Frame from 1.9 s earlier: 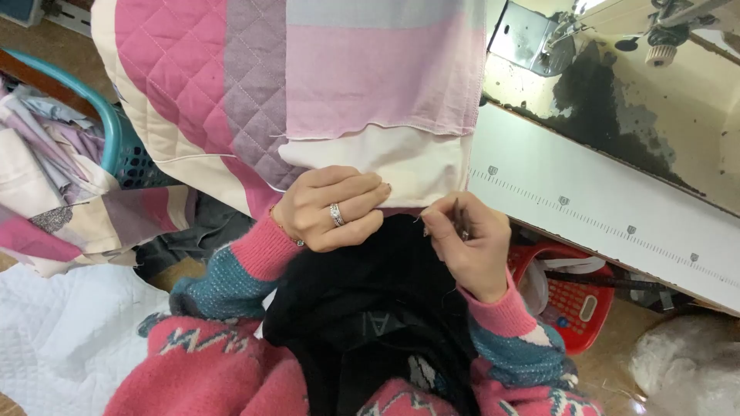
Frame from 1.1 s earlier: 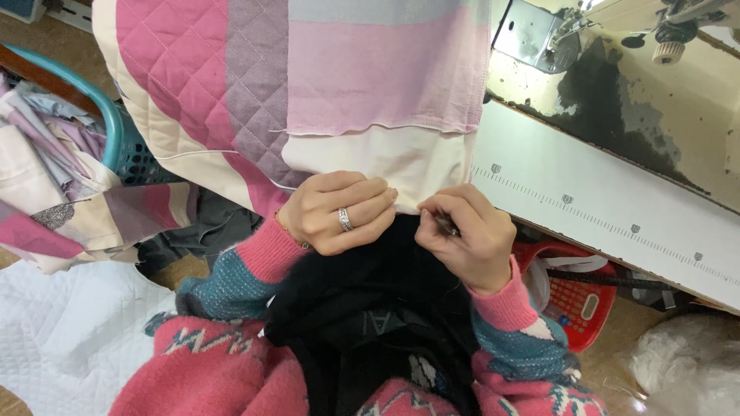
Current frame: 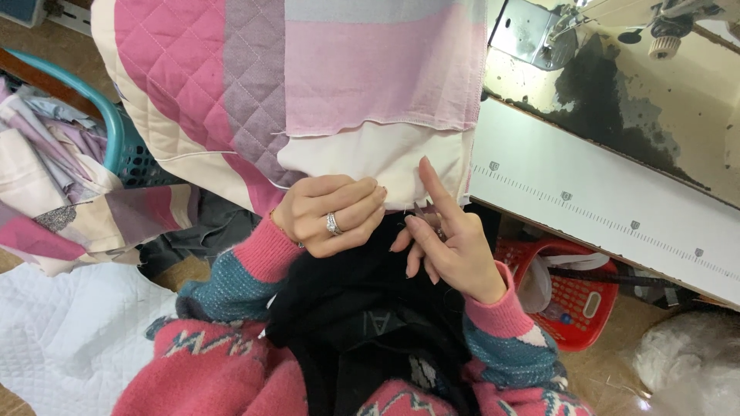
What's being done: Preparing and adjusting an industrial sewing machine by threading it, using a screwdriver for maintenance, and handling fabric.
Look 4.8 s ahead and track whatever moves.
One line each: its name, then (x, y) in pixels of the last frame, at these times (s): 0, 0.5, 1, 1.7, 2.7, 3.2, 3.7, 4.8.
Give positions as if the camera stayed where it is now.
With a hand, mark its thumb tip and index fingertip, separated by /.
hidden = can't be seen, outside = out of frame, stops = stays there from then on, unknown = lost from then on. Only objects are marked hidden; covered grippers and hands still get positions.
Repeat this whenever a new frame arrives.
pink and purple patchwork quilted cover: (301, 98) (300, 101) (299, 101) (297, 97) (296, 98) (282, 98) (312, 58) outside
small dark thread snips: (437, 228) (447, 226) (456, 225) (453, 212) hidden hidden hidden hidden
left hand: (379, 219)/(382, 214) (379, 219)/(382, 214) (387, 220)/(390, 215) (416, 191)/(405, 184) (405, 182)/(394, 187) (366, 173)/(372, 175) outside outside
right hand: (417, 221)/(419, 165) (433, 203)/(426, 185) (429, 215)/(426, 219) (424, 199)/(425, 200) (408, 191)/(416, 191) (393, 181)/(394, 185) (454, 21)/(447, 40) (509, 95)/(514, 65)

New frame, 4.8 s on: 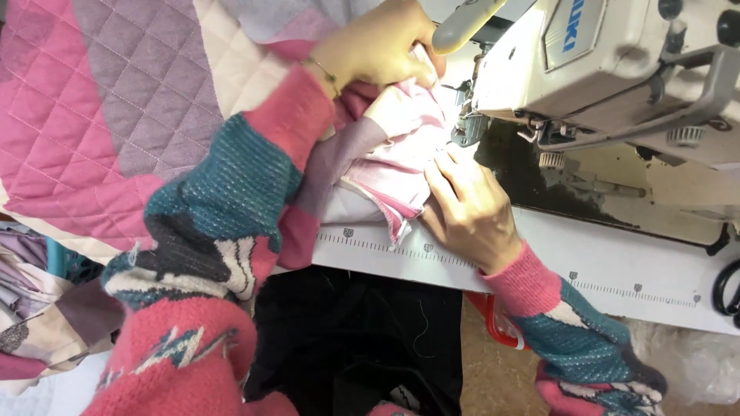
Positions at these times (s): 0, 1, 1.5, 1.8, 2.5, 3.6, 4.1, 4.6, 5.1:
pink and purple patchwork quilted cover: (214, 98) (259, 103) (268, 99) (267, 96) (241, 95) (289, 52) (300, 58) stops
left hand: (433, 78)/(432, 78) (460, 72)/(457, 60) (457, 63)/(458, 58) (456, 62)/(454, 58) (356, 102)/(354, 86) (437, 134)/(410, 140) (430, 134)/(406, 145) (433, 129)/(412, 141) (439, 131)/(421, 149)
right hand: (428, 191)/(427, 164) (454, 171)/(447, 166) (452, 168)/(450, 161) (455, 168)/(450, 160) (455, 169)/(453, 162) (456, 177)/(448, 164) (453, 181)/(448, 173) (448, 191)/(441, 177) (451, 189)/(445, 177)

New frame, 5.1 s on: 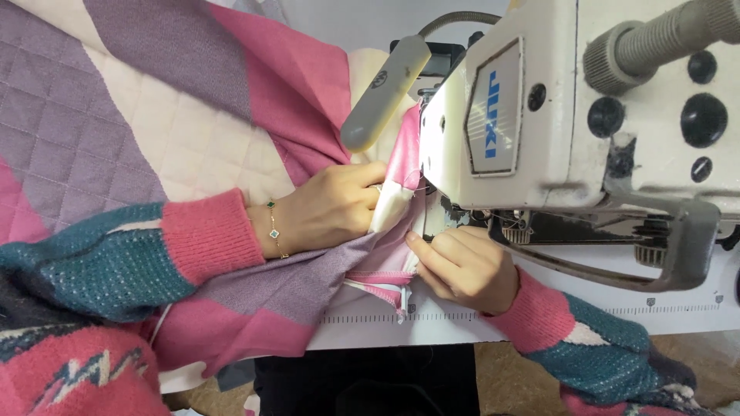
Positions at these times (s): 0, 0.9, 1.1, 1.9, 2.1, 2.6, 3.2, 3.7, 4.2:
pink and purple patchwork quilted cover: (214, 156) (221, 151) (227, 149) (220, 147) (221, 155) (199, 157) (189, 145) (191, 141) (193, 132)
left hand: (389, 196)/(375, 216) (372, 190)/(357, 216) (378, 200)/(364, 215) (360, 166)/(343, 181) (369, 251)/(382, 243) (391, 203)/(379, 198) (408, 137)/(401, 102) (420, 90)/(403, 74) (430, 72)/(404, 56)
right hand: (416, 257)/(409, 239) (416, 258)/(409, 240) (414, 260)/(408, 245) (403, 252)/(407, 242) (415, 243)/(412, 229) (400, 249)/(408, 240) (412, 225)/(401, 225) (435, 210)/(408, 206) (441, 212)/(407, 196)

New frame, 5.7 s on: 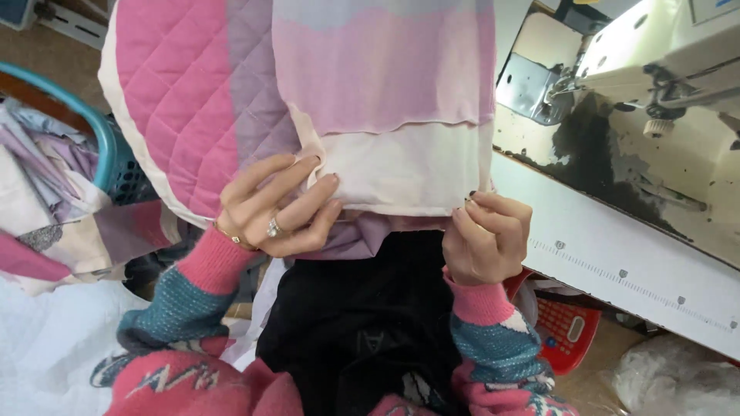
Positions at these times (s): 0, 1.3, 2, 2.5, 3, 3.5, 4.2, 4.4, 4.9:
pink and purple patchwork quilted cover: (306, 110) (335, 116) (160, 146) (150, 211) (253, 250) stops
gray plastic drawer of sewing parts: hidden hidden hidden hidden hidden (225, 186) (200, 205) (192, 207) (220, 199)
long black-handled screwdriver: hidden hidden hidden hidden hidden (188, 200) (188, 200) (188, 200) (188, 171)
metal presser foot: hidden hidden hidden hidden hidden hidden hidden (208, 196) (224, 199)
left hand: (335, 201)/(342, 203) (533, 246)/(510, 223) (138, 272)/(143, 251) (149, 376)/(141, 361) (215, 180)/(237, 155) (174, 233)/(170, 224) (159, 243)/(125, 231) (156, 241)/(107, 233) (195, 220)/(177, 179)
right hand: (463, 194)/(455, 209) (563, 232)/(554, 166) (288, 229)/(265, 239) (336, 251)/(316, 260) (341, 216)/(315, 225) (269, 221)/(257, 217) (220, 181)/(216, 184) (220, 191)/(220, 190) (227, 204)/(233, 196)

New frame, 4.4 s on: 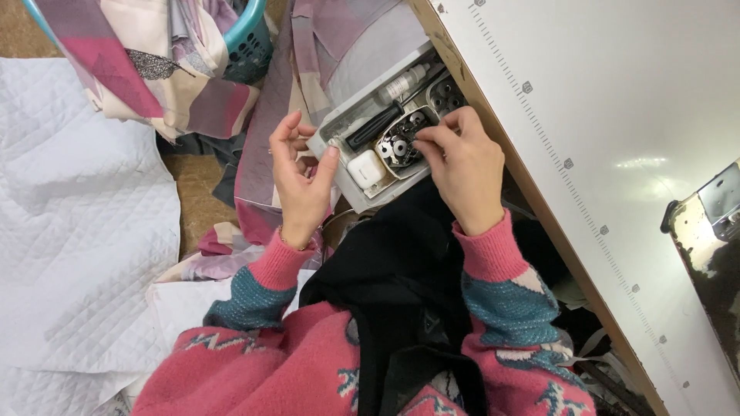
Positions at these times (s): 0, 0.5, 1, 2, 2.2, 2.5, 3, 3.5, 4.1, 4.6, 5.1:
gray plastic drawer of sewing parts: (382, 134) (426, 141) stops
long black-handled screwdriver: (375, 125) (409, 101) (366, 136) outside outside outside outside outside stops
metal presser foot: (414, 135) (453, 154) (731, 291) outside outside outside outside outside (739, 293) (708, 279) outside
metal presser foot: (736, 215) (736, 215) (736, 215) (736, 215) (736, 215) (736, 215) (736, 215) (738, 211) (432, 136) hidden hidden
left hand: (333, 148)/(294, 115) (368, 146)/(394, 103) (332, 153)/(345, 109) (684, 53)/(704, 39) (691, 42)/(715, 34) (711, 30)/(718, 36) (692, 65)/(688, 53) outside (457, 137)/(443, 123) (693, 286)/(732, 276) outside
right hand: (421, 135)/(424, 135) (445, 158)/(455, 153) (703, 288)/(713, 296) (696, 178)/outside (698, 172)/outside (697, 169)/outside (729, 239)/outside outside outside (721, 276)/(735, 272) outside

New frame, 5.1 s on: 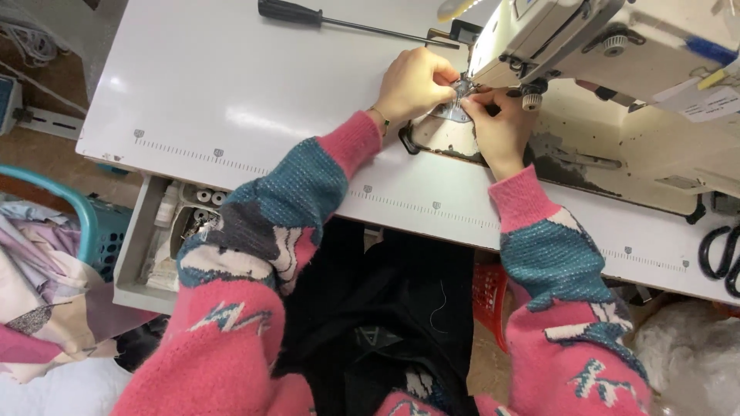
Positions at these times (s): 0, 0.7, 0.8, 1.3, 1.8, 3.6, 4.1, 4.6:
long black-handled screwdriver: (347, 24) (347, 24) (347, 24) (347, 24) (347, 24) (347, 24) (345, 46) (352, 41)
left hand: (450, 94)/(458, 89) (465, 91)/(460, 72) (466, 87)/(461, 76) (436, 78)/(453, 79) (464, 84)/(456, 82) (446, 78)/(443, 37) (295, 45)/(302, 39) (295, 39)/(303, 45)
right hand: (464, 98)/(469, 101) (453, 107)/(471, 83) (453, 105)/(468, 85) (451, 102)/(465, 93) (455, 100)/(465, 92) (456, 116)/(463, 124) (391, 116)/(416, 64) (390, 104)/(417, 56)

